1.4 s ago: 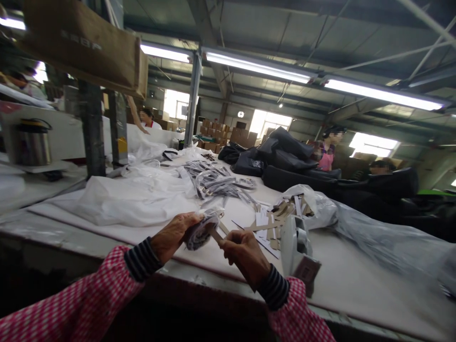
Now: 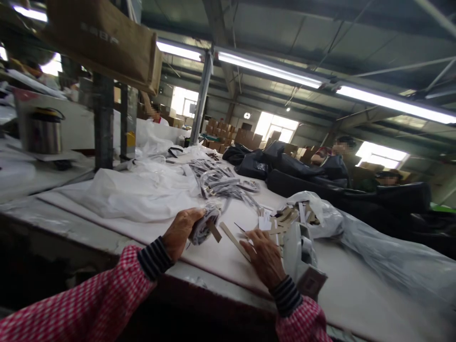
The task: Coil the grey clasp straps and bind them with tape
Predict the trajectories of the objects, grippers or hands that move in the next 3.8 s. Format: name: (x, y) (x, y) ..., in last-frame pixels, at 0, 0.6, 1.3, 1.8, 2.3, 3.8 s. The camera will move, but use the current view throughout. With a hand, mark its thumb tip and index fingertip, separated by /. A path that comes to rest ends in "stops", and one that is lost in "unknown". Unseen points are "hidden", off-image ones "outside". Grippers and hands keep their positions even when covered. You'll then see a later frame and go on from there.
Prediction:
grey clasp strap in clear sleeve: (204, 226) (230, 225) (229, 231) (224, 234) (221, 250) (218, 243)
short cardboard strip: (214, 232) (224, 216) (221, 223) (219, 223) hidden hidden
left hand: (210, 210)/(209, 220) (224, 233)/(225, 236) (222, 239)/(221, 243) (219, 240)/(219, 243) (215, 261)/(225, 254) (220, 255)/(219, 255)
right hand: (243, 238)/(243, 240) (228, 233)/(224, 236) (228, 238)/(225, 240) (229, 255)/(225, 252) (219, 257)/(219, 244) (224, 250)/(220, 258)

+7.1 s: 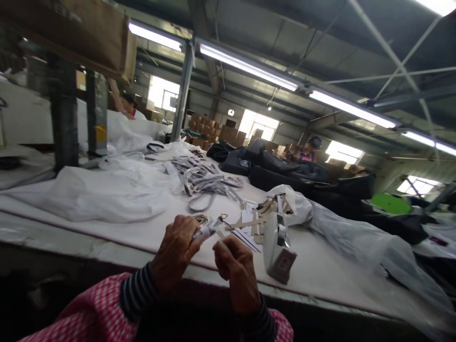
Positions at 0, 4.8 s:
left hand: (205, 231)/(203, 236) (187, 202)/(188, 205)

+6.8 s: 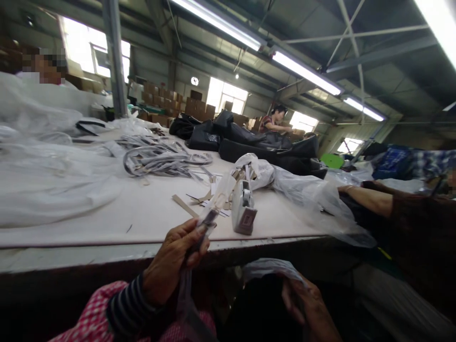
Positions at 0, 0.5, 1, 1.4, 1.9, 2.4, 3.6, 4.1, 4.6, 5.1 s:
grey clasp strap in clear sleeve: (187, 290) (192, 288) (190, 293) (298, 273) (225, 253) (206, 247) (202, 213) (210, 219) (186, 195) (173, 225)
left hand: (210, 227)/(210, 232) (187, 208)/(205, 217) (172, 194)/(176, 192) (244, 311)/(244, 322) (215, 219)/(219, 223) (202, 213)/(197, 210) (194, 217)/(185, 228) (192, 218)/(180, 232) (167, 197)/(176, 220) (184, 221)/(182, 227)
right hand: (289, 269)/(274, 272) (279, 272)/(276, 280) (294, 268)/(296, 283) (328, 257)/(323, 279) (236, 281)/(216, 276) (213, 252)/(197, 261) (206, 213)/(215, 225) (222, 230)/(221, 217) (212, 198)/(204, 195) (165, 254)/(163, 271)

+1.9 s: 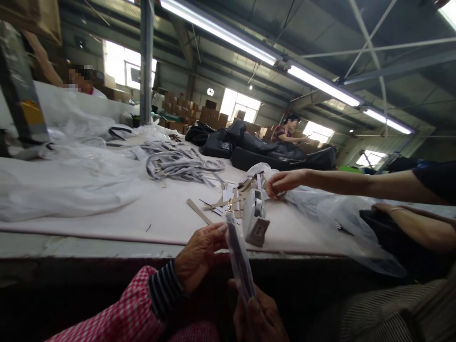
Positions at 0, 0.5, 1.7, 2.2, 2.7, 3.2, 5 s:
grey clasp strap in clear sleeve: (240, 263) (222, 255) (221, 220) (228, 227) (210, 202) (195, 229) (188, 214)
left hand: (232, 228)/(235, 231) (221, 221)/(216, 217) (215, 224)/(206, 233) (213, 225)/(201, 237) (198, 203)/(203, 225) (205, 226)/(201, 232) (198, 186)/(207, 196)
right hand: (250, 294)/(229, 287) (228, 261)/(210, 268) (225, 221)/(232, 234) (239, 239)/(238, 227) (230, 207)/(223, 203) (190, 255)/(183, 272) unknown

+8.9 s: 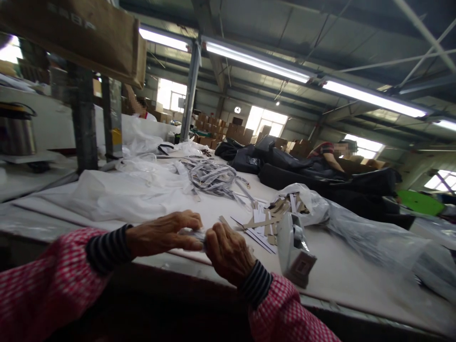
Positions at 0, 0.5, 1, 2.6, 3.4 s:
long cardboard strip: (226, 225) (226, 225) (226, 225) (230, 235) (228, 236)
left hand: (201, 247)/(195, 245) (196, 255)/(192, 255) (197, 257)/(193, 257) (200, 249)/(197, 250) unknown
right hand: (207, 242)/(206, 244) (225, 259)/(227, 263) (211, 255)/(213, 254) (234, 231)/(232, 235) (267, 225)/(265, 230)

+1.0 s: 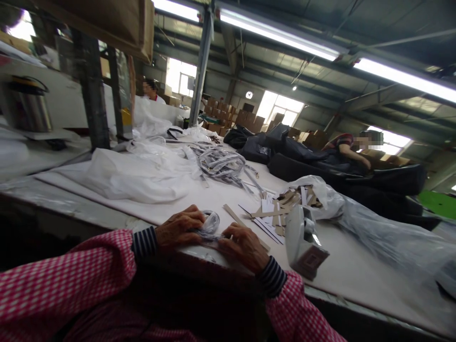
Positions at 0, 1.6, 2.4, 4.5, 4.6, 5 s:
grey clasp strap in clear sleeve: (207, 225) (210, 222) hidden (202, 201) (206, 201) (217, 207)
short cardboard strip: hidden hidden (268, 214) (276, 207) (274, 201) (227, 232)
right hand: (220, 241)/(222, 239) (243, 219)/(241, 223) (278, 216)/(275, 221) (281, 214)/(277, 216) (274, 208)/(274, 211) (235, 221)/(240, 223)

